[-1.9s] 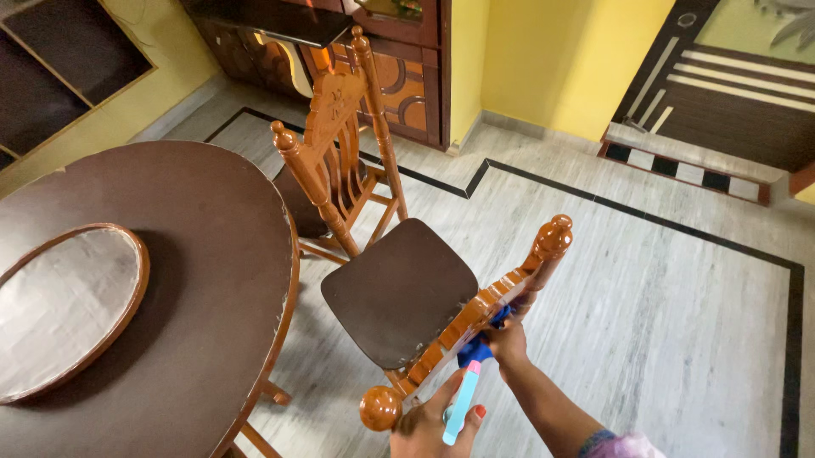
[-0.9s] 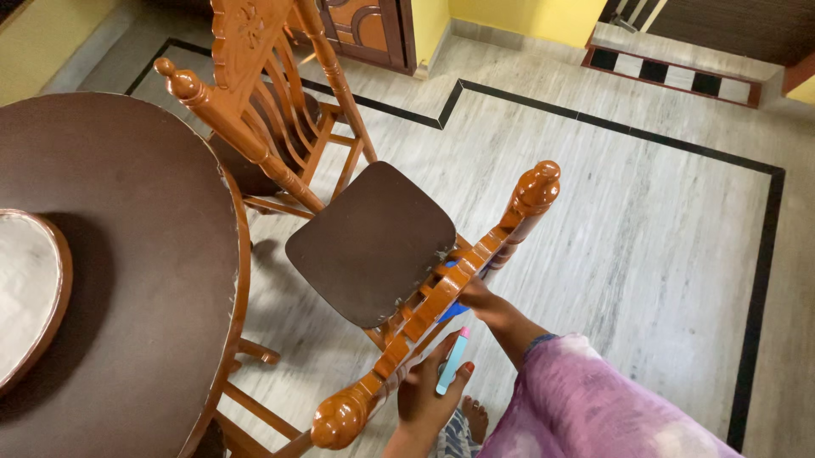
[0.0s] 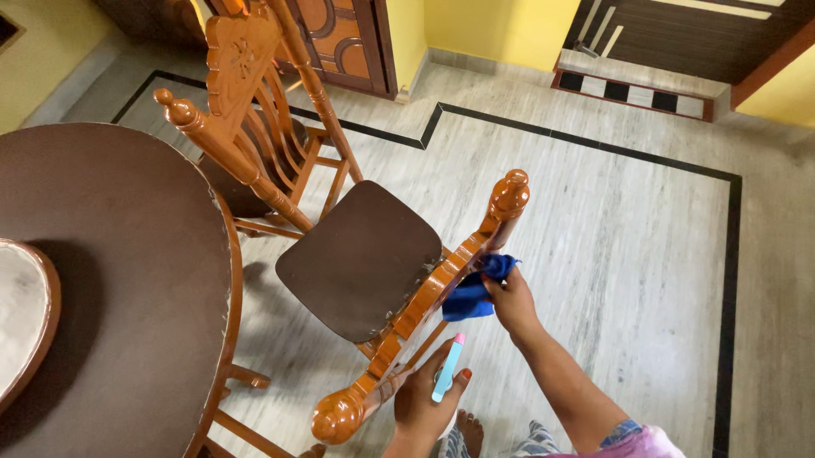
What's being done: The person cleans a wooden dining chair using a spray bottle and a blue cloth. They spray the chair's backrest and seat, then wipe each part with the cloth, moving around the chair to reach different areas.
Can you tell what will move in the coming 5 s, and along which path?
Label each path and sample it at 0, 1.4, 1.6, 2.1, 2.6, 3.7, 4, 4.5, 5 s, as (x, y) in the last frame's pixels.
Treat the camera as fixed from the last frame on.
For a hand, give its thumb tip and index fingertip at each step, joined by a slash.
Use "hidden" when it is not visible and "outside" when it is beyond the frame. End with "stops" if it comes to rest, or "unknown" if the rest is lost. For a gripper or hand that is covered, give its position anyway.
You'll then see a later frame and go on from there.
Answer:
blue cloth: (472, 293) (444, 286) (441, 284) (443, 323) (450, 300) (406, 292) (449, 282) (458, 264) (505, 321)
spray bottle with blue and pink nozzle: (446, 377) (462, 369) (458, 373) (445, 385) (430, 394) (408, 411) (411, 411) (414, 409) (420, 412)
left hand: (468, 377)/(451, 342) (480, 365)/(466, 332) (476, 369)/(461, 335) (469, 380)/(455, 344) (458, 387)/(443, 342) (438, 392)/(404, 341) (443, 391)/(411, 347) (447, 389)/(416, 346) (451, 391)/(427, 353)
right hand: (485, 277)/(487, 266) (452, 277)/(452, 268) (450, 271)/(440, 261) (453, 288)/(445, 281) (460, 278)/(454, 277) (412, 317)/(405, 270) (454, 265)/(452, 229) (474, 266)/(472, 232) (525, 277)/(519, 272)

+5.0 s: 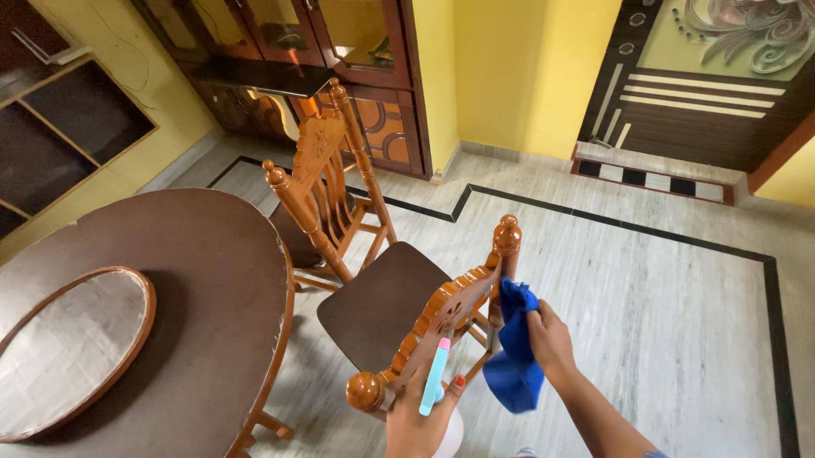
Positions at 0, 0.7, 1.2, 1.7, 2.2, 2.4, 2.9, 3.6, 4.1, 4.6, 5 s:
blue cloth: (514, 347) (491, 297) (507, 327) (522, 287) (498, 251) (505, 260) (510, 264) (504, 262) (504, 275) (510, 270) (533, 267)
spray bottle with blue and pink nozzle: (437, 397) (438, 397) (440, 367) (438, 374) (434, 380) (433, 382) stops
left hand: (462, 379)/(444, 351) (464, 382)/(443, 344) (467, 338)/(447, 301) (468, 329)/(437, 290) (469, 337)/(439, 290) (471, 335)/(438, 291) (471, 339)/(438, 291) (469, 342)/(438, 291) stops
right hand: (531, 308)/(526, 306) (501, 279)/(486, 254) (515, 311)/(506, 290) (539, 258)/(549, 231) (488, 232)/(509, 197) (495, 234)/(503, 207) (502, 236)/(503, 211) (490, 244)/(519, 218) (494, 249)/(518, 230) (500, 254)/(521, 239) (529, 241)/(543, 228)

